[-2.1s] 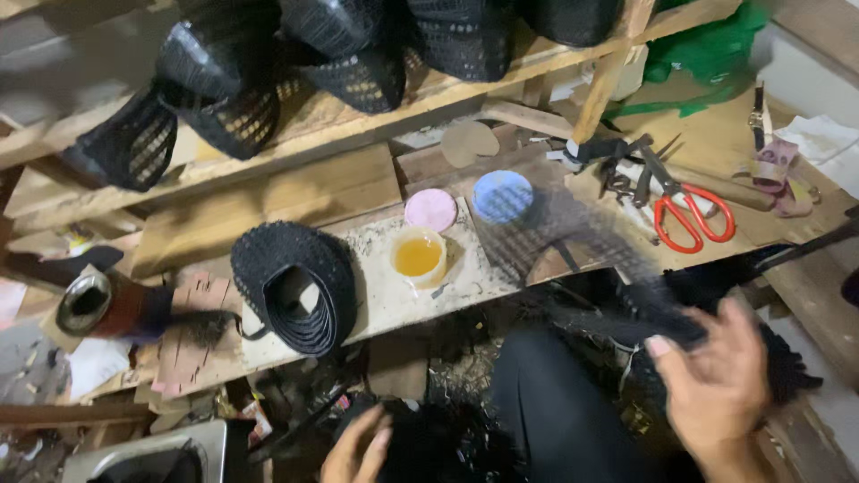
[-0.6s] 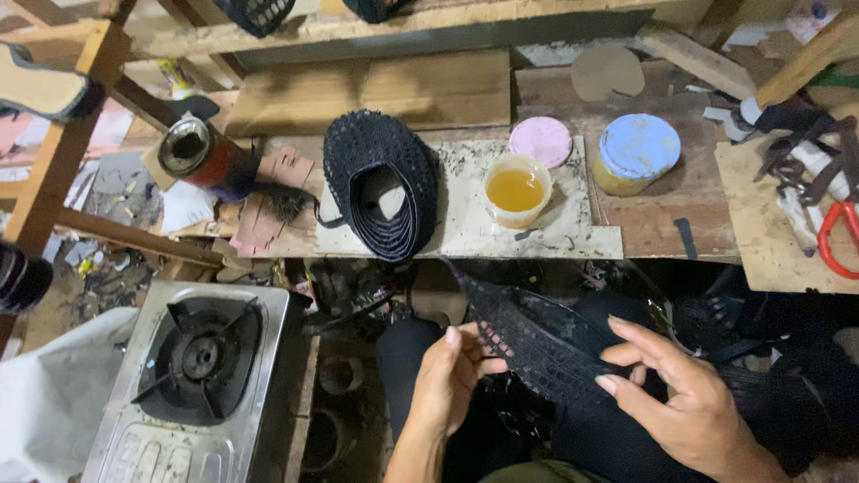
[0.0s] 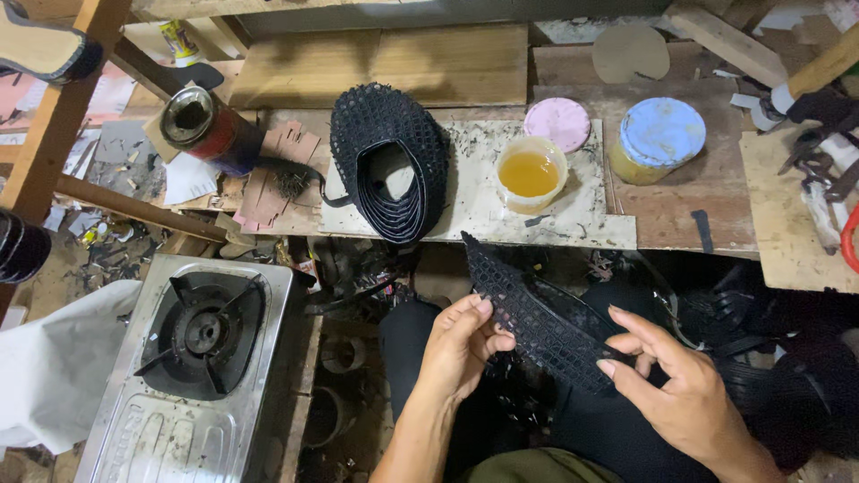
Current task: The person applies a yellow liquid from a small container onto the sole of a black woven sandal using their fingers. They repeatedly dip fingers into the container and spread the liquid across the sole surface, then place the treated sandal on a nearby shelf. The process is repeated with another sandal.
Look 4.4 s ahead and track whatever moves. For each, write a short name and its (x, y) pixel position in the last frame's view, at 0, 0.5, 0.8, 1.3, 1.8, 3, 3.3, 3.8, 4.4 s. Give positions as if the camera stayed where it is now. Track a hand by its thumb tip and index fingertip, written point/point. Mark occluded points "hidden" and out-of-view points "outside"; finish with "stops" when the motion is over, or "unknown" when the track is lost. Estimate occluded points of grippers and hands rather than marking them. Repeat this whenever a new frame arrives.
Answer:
black woven sandal upper: (540, 319) (582, 318) (577, 316) (572, 341) (522, 384) (456, 310) (450, 324) (442, 356) (460, 354)
black woven sandal upper: (389, 156) (389, 156) (389, 156) (391, 165) (628, 178) (842, 213) stops
left hand: (484, 305)/(494, 311) (424, 269)/(411, 245) (418, 256)/(414, 240) (415, 261)/(401, 258) (610, 312)/(597, 290) (444, 291)/(462, 301) (458, 299)/(457, 305) (441, 321)/(454, 311) (471, 315)/(477, 312)
right hand: (607, 370)/(618, 309) (638, 372)/(656, 322) (636, 370)/(656, 322) (620, 389)/(636, 344) (548, 413)/(549, 373) (534, 374)/(525, 339) (579, 323)/(579, 294) (514, 215)/(521, 171) (525, 327)/(504, 299)

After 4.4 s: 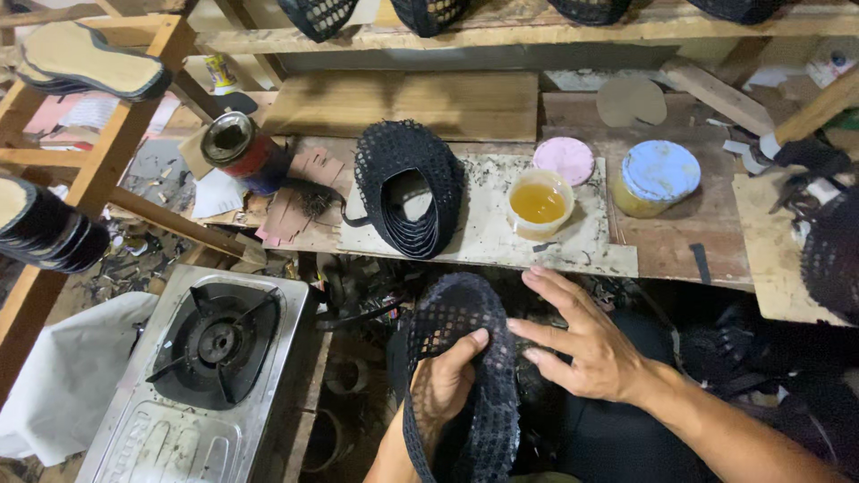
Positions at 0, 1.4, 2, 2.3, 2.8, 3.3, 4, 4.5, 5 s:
black woven sandal upper: (466, 376) (454, 369) (477, 377) (445, 357) (455, 371) (462, 363) (450, 342) (459, 328) (481, 340)
left hand: (478, 337)/(484, 335) (472, 333)/(485, 331) (503, 345)/(518, 340) (464, 321)/(477, 335) (469, 336)/(461, 363) (478, 324)/(489, 333) (471, 339)/(479, 338) (488, 326)/(502, 316) (478, 315)/(485, 304)
right hand: (531, 349)/(512, 320) (541, 333)/(525, 307) (554, 344)/(525, 332) (554, 315)/(532, 298) (531, 310)/(522, 282) (545, 370)/(521, 354) (520, 236)/(528, 198) (531, 375)/(507, 347) (526, 377)/(522, 319)

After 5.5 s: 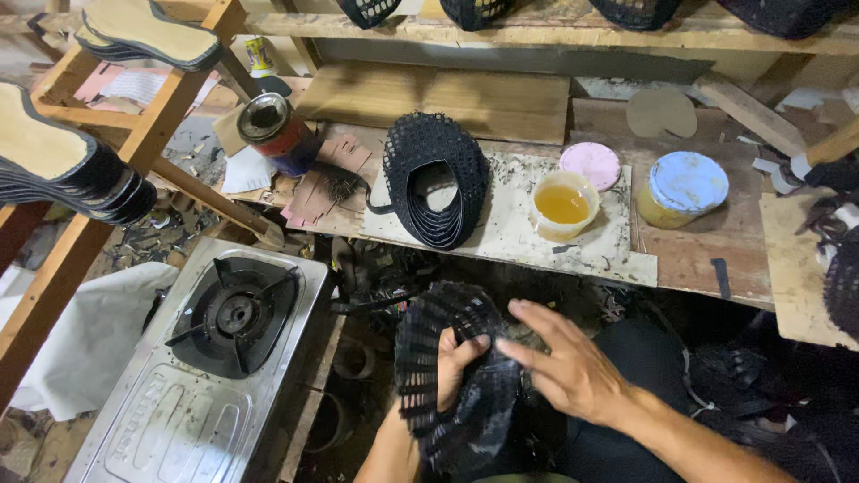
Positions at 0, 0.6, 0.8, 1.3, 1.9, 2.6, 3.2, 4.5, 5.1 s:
black woven sandal upper: (456, 376) (470, 342) (479, 340) (499, 372) (483, 359) (470, 362) (488, 360) (475, 367) (491, 361)
left hand: (482, 341)/(490, 336) (480, 332)/(486, 328) (469, 332)/(476, 326) (472, 322)/(483, 320) (464, 314)/(476, 302) (443, 288)/(452, 280) (478, 295)/(492, 286) (474, 295)/(482, 307) (493, 309)/(498, 302)
right hand: (533, 368)/(503, 338) (550, 350)/(529, 337) (563, 274)/(555, 244) (532, 334)/(512, 307) (546, 321)/(519, 315) (545, 263)/(551, 249) (542, 315)/(509, 295) (560, 237)/(572, 226) (539, 311)/(509, 284)

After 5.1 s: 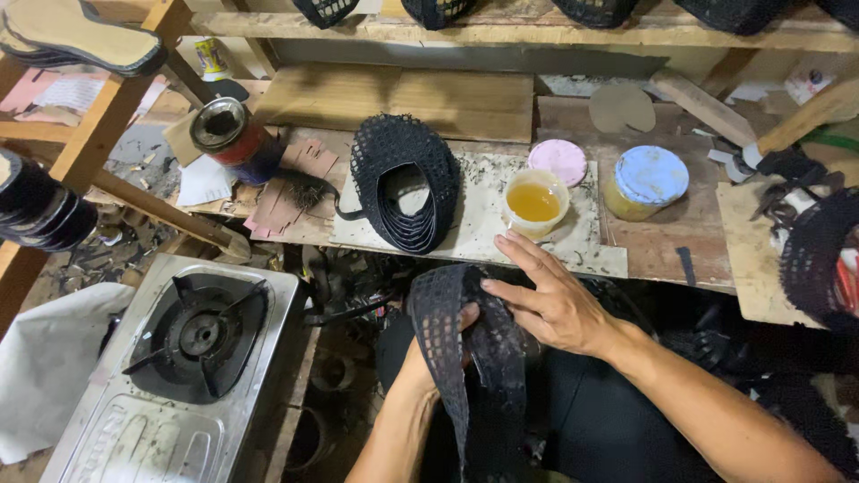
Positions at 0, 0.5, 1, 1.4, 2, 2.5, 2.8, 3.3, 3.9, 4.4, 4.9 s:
black woven sandal upper: (472, 362) (464, 380) (448, 372) (441, 372) (459, 376) (454, 375) (438, 371) (445, 361) (435, 356) (437, 371) (442, 368)
left hand: (471, 310)/(476, 302) (463, 310)/(469, 300) (437, 305)/(446, 297) (436, 303)/(450, 306) (452, 301)/(468, 291) (466, 322)/(474, 329) (458, 330)/(468, 331) (468, 324)/(484, 323) (454, 313)/(472, 314) (456, 331)/(470, 351) (462, 330)/(484, 340)
right hand: (516, 309)/(486, 284) (521, 319)/(492, 312) (511, 246)/(521, 206) (518, 249)/(530, 240) (524, 329)/(491, 320) (504, 303)/(494, 274) (513, 239)/(522, 203) (523, 357)/(498, 330) (532, 356)/(500, 342) (524, 254)/(527, 224) (522, 358)/(488, 338)

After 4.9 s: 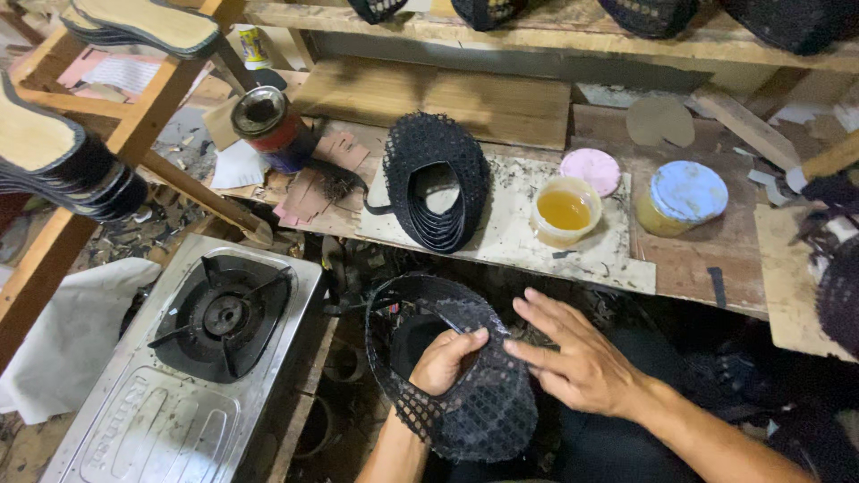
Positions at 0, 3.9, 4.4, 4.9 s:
black woven sandal upper: (456, 369) hidden (499, 376) (519, 420)
black insole with white label: hidden outside (605, 386) hidden
left hand: (480, 333)/(501, 345) (533, 310)/(537, 310) (533, 364)/(551, 365) (562, 409)/(591, 405)
right hand: (539, 366)/(508, 343) outside (596, 456)/(631, 409) (619, 434)/(631, 384)

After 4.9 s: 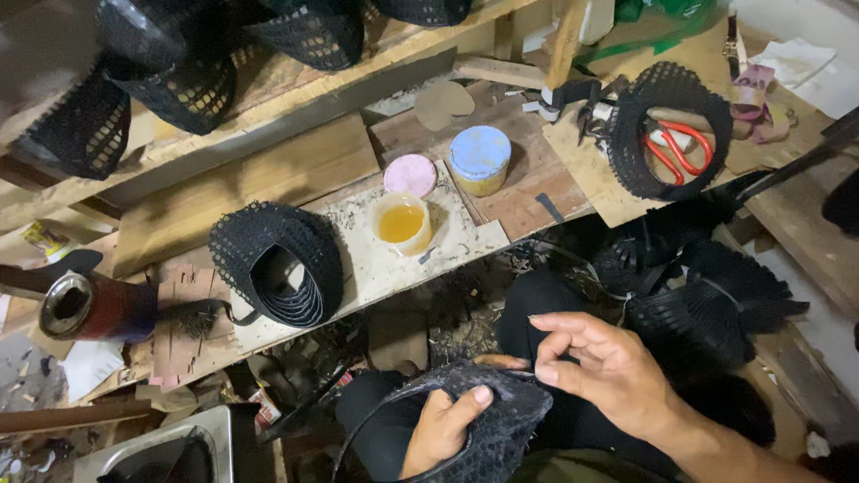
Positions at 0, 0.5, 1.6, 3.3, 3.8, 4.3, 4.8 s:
black woven sandal upper: (463, 423) (460, 430) (455, 419) hidden hidden hidden (387, 431)
left hand: (489, 389)/(515, 366) (497, 397)/(517, 382) (483, 371)/(502, 375) unknown
right hand: (549, 375)/(536, 326) (545, 372)/(526, 335) (544, 336)/(524, 321) outside (579, 337)/(578, 313) (508, 327)/(502, 296) (413, 250)/(410, 211)

